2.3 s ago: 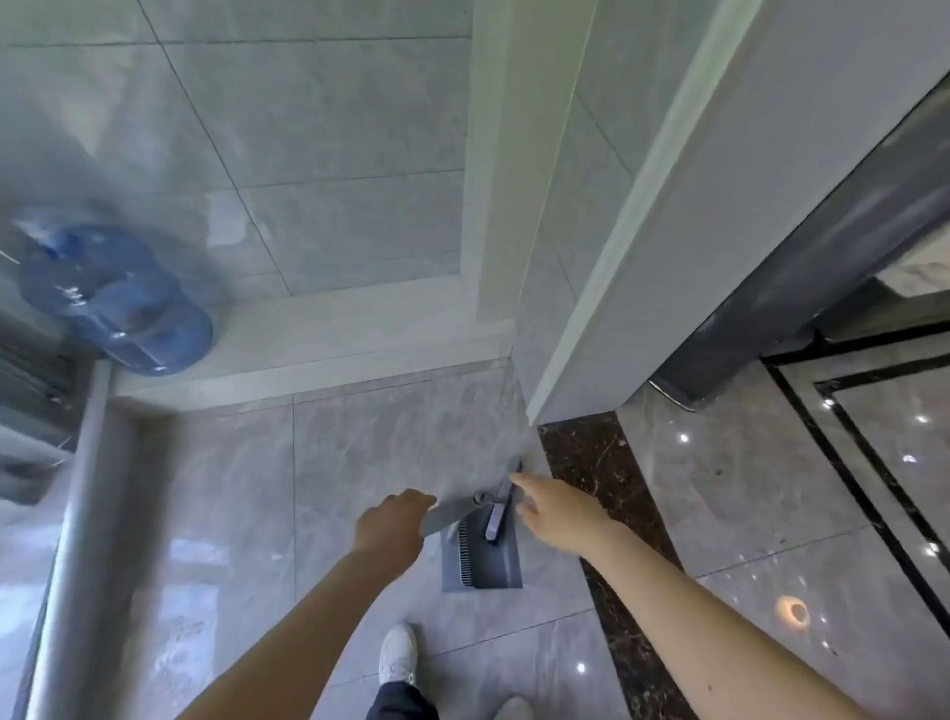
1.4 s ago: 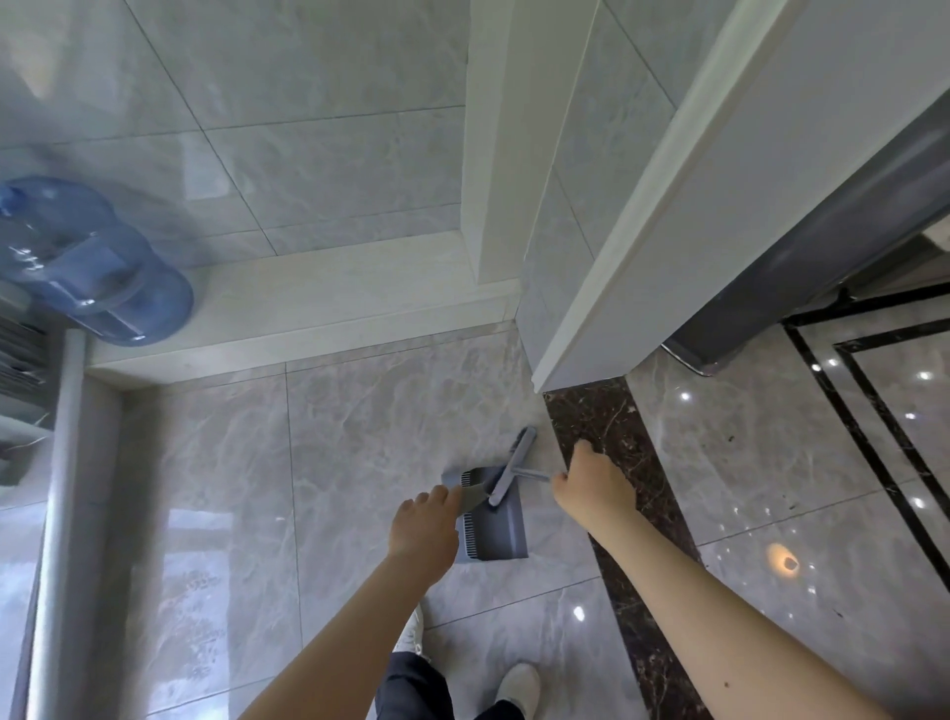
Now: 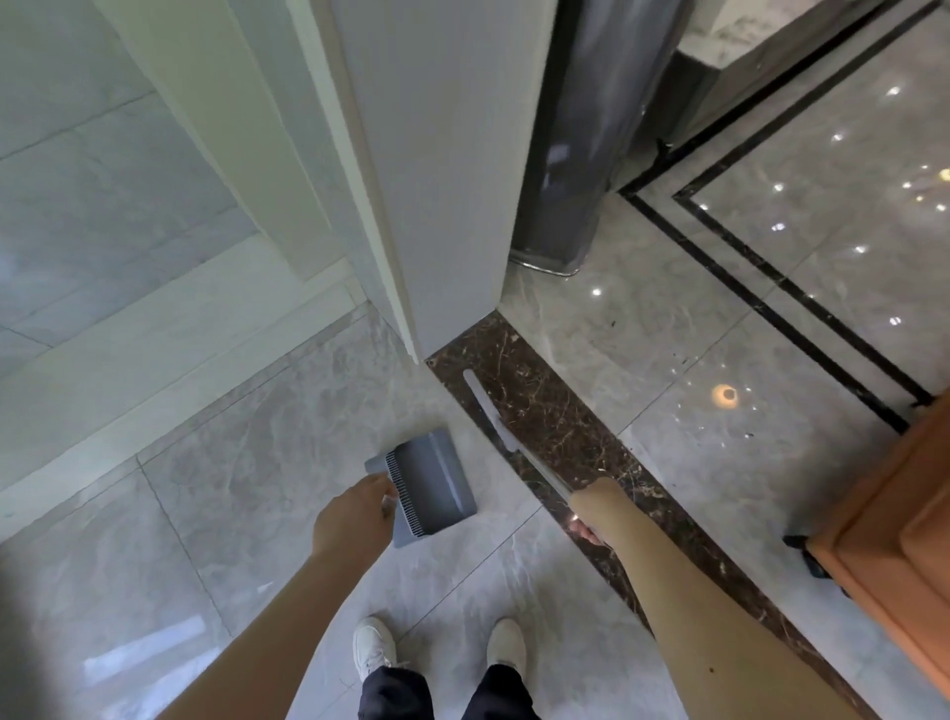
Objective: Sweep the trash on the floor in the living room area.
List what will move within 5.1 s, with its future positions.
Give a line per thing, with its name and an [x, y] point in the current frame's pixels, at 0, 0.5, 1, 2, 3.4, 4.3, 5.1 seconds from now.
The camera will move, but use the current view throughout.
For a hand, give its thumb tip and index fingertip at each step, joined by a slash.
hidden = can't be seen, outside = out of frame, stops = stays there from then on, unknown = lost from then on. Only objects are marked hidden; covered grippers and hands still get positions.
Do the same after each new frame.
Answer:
gray long-handled dustpan: [425, 485] [581, 464] [639, 421] [599, 392] [525, 386] [522, 386] [491, 390]
gray broom: [531, 459] [740, 531] [827, 564] [712, 468] [576, 445] [599, 450] [592, 438]
left hand: [388, 495]/[394, 489] [535, 465]/[539, 464] [596, 405]/[598, 406] [541, 363]/[549, 361] [489, 387]/[499, 385] [475, 390]/[488, 394] [441, 391]/[456, 391]
right hand: [580, 511]/[575, 526] [780, 593]/[760, 608] [819, 630]/[832, 621] [723, 524]/[709, 525] [628, 491]/[607, 478] [644, 507]/[630, 492] [634, 478]/[619, 470]

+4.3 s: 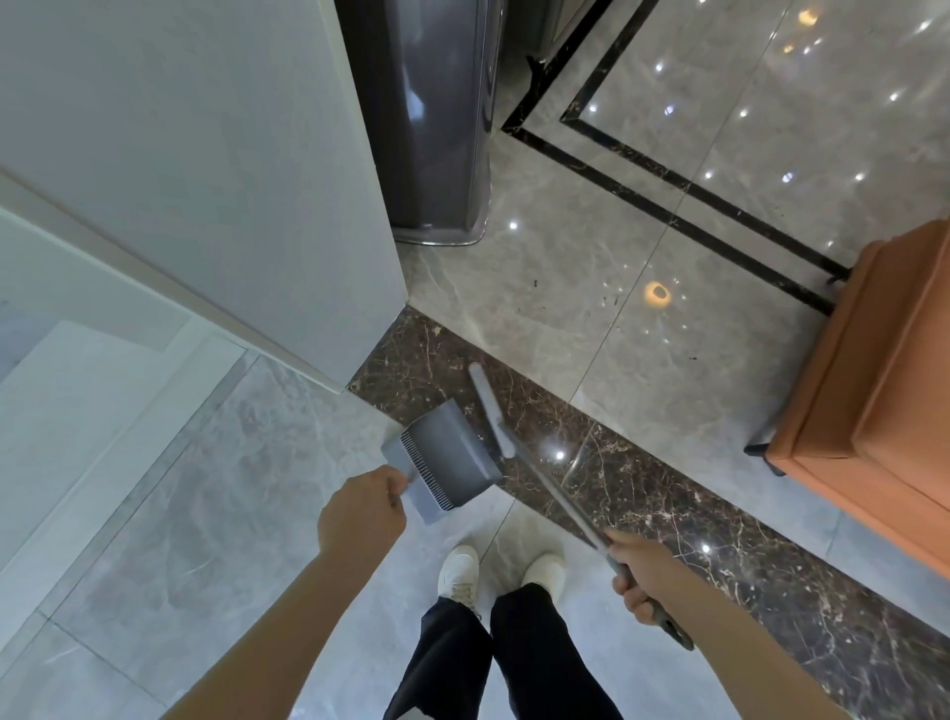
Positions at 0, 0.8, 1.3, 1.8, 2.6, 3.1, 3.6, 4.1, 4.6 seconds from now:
gray long-handled dustpan: [442, 460] [407, 475] [395, 483] [355, 484] [386, 459] [519, 319] [554, 253] [534, 238] [528, 253]
gray broom: [552, 488] [541, 481] [492, 499] [519, 462] [528, 411] [647, 329] [662, 246] [637, 259] [599, 286]
left hand: [385, 491]/[404, 484] [344, 503]/[365, 490] [345, 500]/[361, 492] [283, 535]/[304, 526] [328, 518]/[349, 502] [465, 355]/[478, 349] [509, 259]/[517, 251] [504, 251]/[512, 250] [499, 251]/[506, 245]
right hand: [616, 551]/[597, 528] [597, 524]/[579, 510] [564, 534]/[547, 516] [559, 506]/[545, 487] [588, 476]/[577, 452] [701, 384]/[682, 371] [706, 282]/[687, 277] [699, 277]/[689, 284] [669, 295]/[638, 294]

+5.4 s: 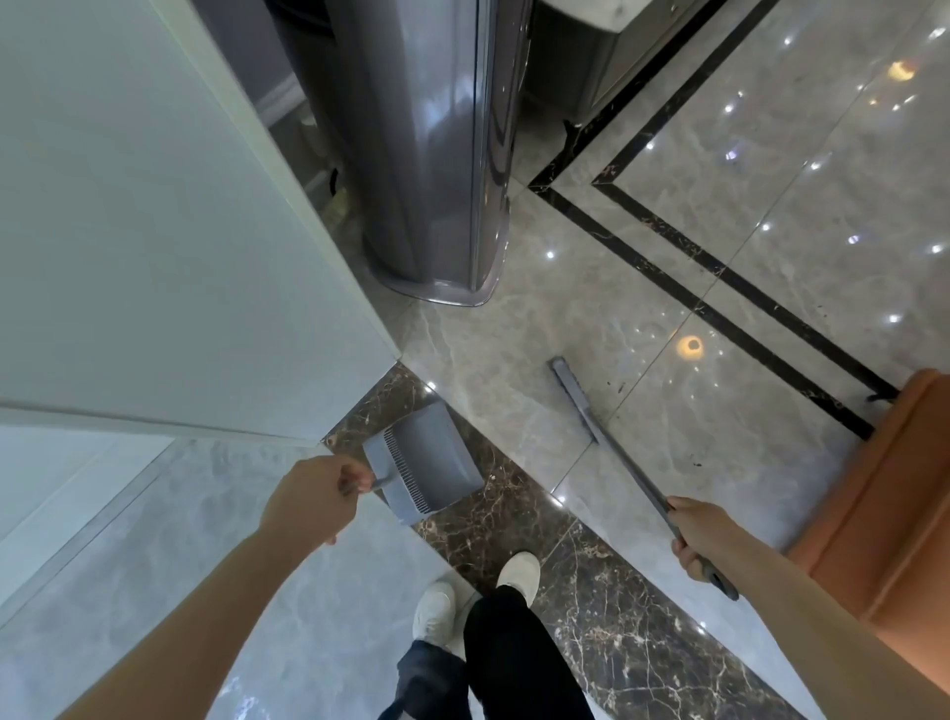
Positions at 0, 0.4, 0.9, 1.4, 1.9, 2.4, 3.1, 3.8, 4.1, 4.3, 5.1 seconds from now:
gray long-handled dustpan: [423, 463] [386, 496] [361, 503] [358, 499] [370, 497] [486, 451] [692, 399] [690, 375] [682, 369] [671, 372] [652, 372]
gray broom: [629, 468] [537, 535] [513, 533] [522, 498] [485, 518] [686, 501] [880, 533] [759, 439] [777, 416] [732, 441] [729, 430]
left hand: [338, 481]/[367, 485] [325, 509]/[350, 508] [323, 512]/[345, 510] [322, 513]/[341, 507] [341, 506]/[363, 500] [452, 469]/[473, 460] [640, 386]/[641, 380] [626, 365]/[626, 360] [620, 363]/[633, 364] [618, 360]/[627, 364] [616, 362]/[625, 362]
right hand: [683, 518]/[663, 501] [593, 587]/[574, 570] [552, 588]/[543, 553] [566, 554]/[556, 528] [541, 565]/[523, 549] [736, 576]/[720, 561] [895, 595]/[880, 583] [791, 492]/[771, 473] [812, 473]/[786, 450] [778, 492]/[749, 472] [801, 488]/[768, 466]

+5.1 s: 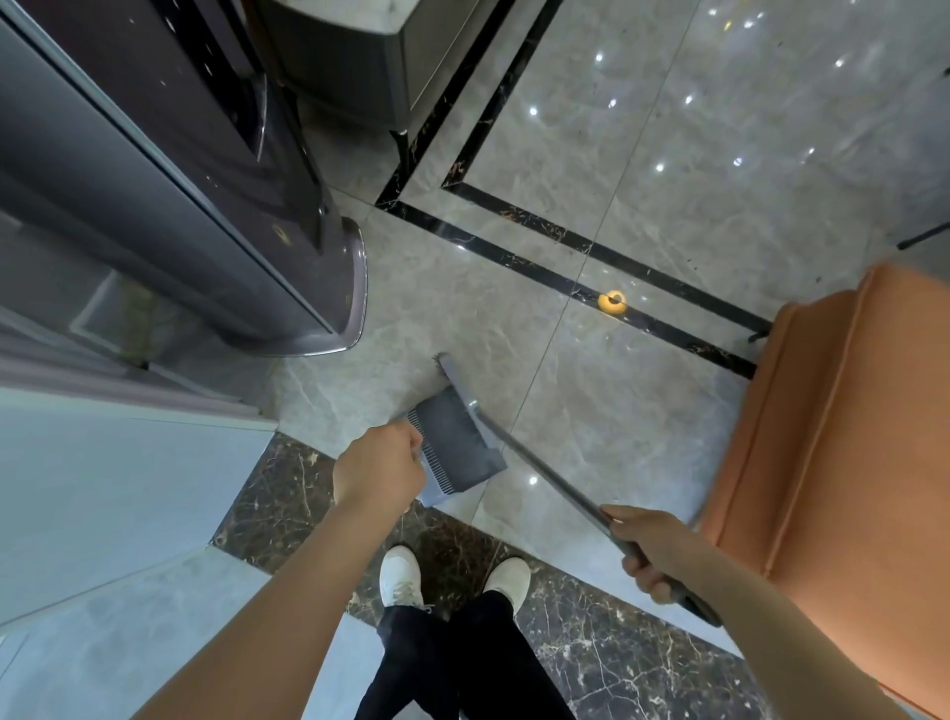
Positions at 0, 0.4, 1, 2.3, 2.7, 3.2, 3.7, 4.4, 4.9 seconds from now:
gray long-handled dustpan: [450, 445] [446, 448] [387, 453] [318, 469] [354, 464] [409, 502] [406, 513] [381, 475] [401, 354]
gray broom: [552, 478] [529, 486] [553, 418] [434, 480] [559, 473] [606, 586] [487, 578] [463, 490] [564, 329]
left hand: [404, 448]/[419, 441] [404, 445]/[420, 440] [323, 480]/[339, 468] [264, 487]/[281, 477] [278, 494]/[291, 491] [324, 495]/[352, 508] [323, 494]/[354, 503] [327, 484]/[354, 483] [341, 394]/[361, 387]
right hand: [622, 533]/[597, 506] [580, 533]/[560, 512] [601, 456]/[586, 441] [493, 506]/[477, 499] [597, 527]/[581, 518] [625, 659]/[604, 658] [516, 646]/[497, 622] [503, 531]/[508, 539] [593, 369]/[591, 361]

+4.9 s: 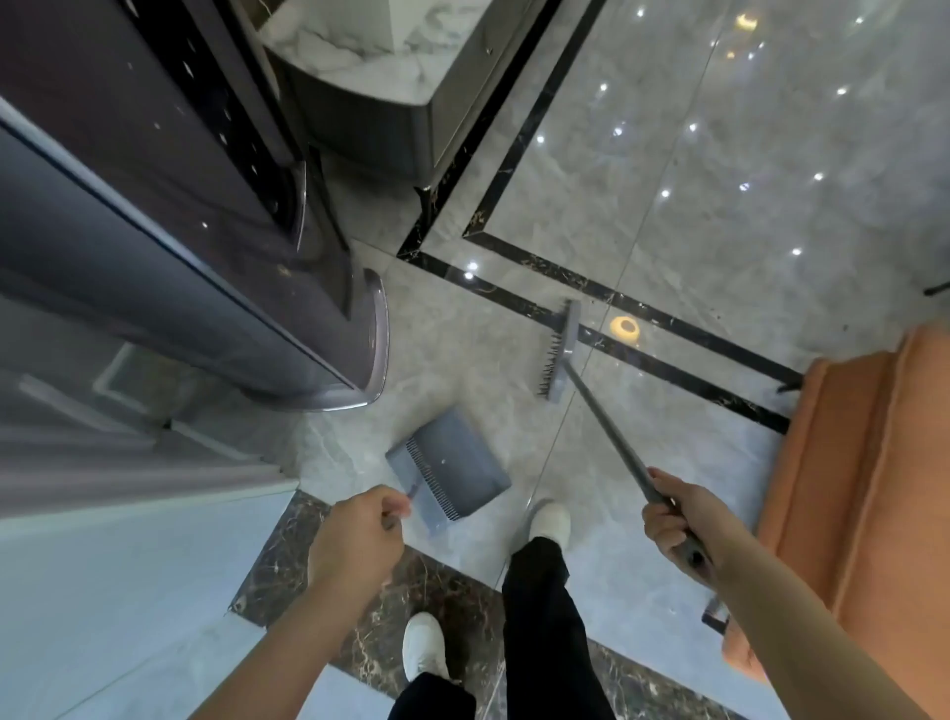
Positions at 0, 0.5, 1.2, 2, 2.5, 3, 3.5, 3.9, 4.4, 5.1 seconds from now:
gray long-handled dustpan: [448, 468] [524, 346] [540, 287] [502, 305] [486, 308] [455, 326] [433, 341] [448, 337] [555, 323] [648, 280]
gray broom: [616, 438] [714, 338] [646, 318] [596, 339] [578, 345] [616, 292] [547, 356] [572, 338] [754, 366] [840, 379]
left hand: [388, 516]/[408, 506] [452, 373]/[473, 360] [476, 311]/[497, 302] [473, 315]/[484, 308] [466, 326]/[479, 316] [423, 358]/[432, 349] [397, 362]/[401, 357] [405, 378]/[424, 367] [483, 339]/[505, 341] [590, 270]/[605, 276]
right hand: [649, 483]/[648, 478] [747, 386]/[732, 377] [692, 345]/[671, 341] [658, 350]/[636, 356] [635, 368]/[608, 360] [662, 324]/[646, 320] [598, 369]/[581, 381] [630, 364]/[608, 364] [789, 412]/[776, 405] [863, 422]/[861, 412]

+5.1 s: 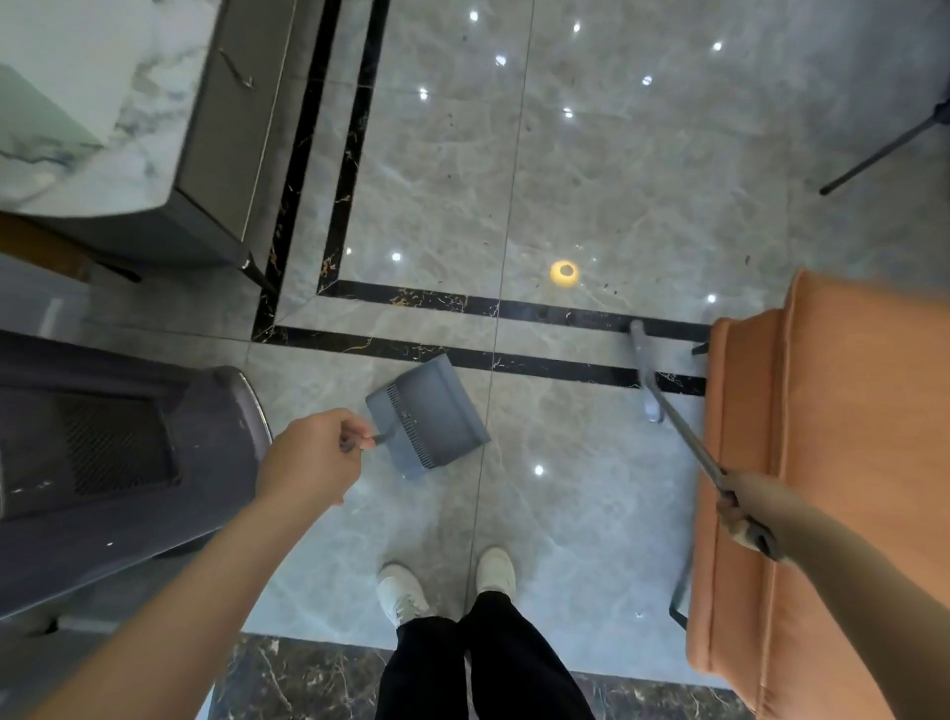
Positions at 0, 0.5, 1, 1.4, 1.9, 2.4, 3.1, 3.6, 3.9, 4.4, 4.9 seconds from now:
gray long-handled dustpan: [427, 416] [424, 406] [387, 388] [348, 375] [336, 380] [344, 374] [401, 345] [534, 228] [564, 219] [559, 209] [528, 203]
gray broom: [690, 438] [584, 451] [596, 335] [530, 408] [485, 439] [484, 426] [597, 318] [763, 261] [718, 272] [723, 249] [663, 228]
left hand: [346, 438]/[370, 436] [337, 412]/[360, 413] [340, 411]/[356, 402] [328, 410]/[345, 399] [332, 408]/[348, 393] [332, 406]/[350, 399] [351, 394]/[370, 390] [486, 252]/[496, 248] [500, 223]/[506, 223] [496, 214]/[501, 215] [489, 212]/[496, 211]
right hand: [723, 487]/[714, 484] [651, 492]/[624, 473] [633, 384]/[625, 368] [598, 449]/[581, 436] [550, 471]/[529, 461] [543, 464]/[525, 449] [642, 356]/[625, 346] [800, 291]/[778, 293] [765, 307]/[735, 300] [768, 276]/[739, 270] [718, 257]/[692, 252]

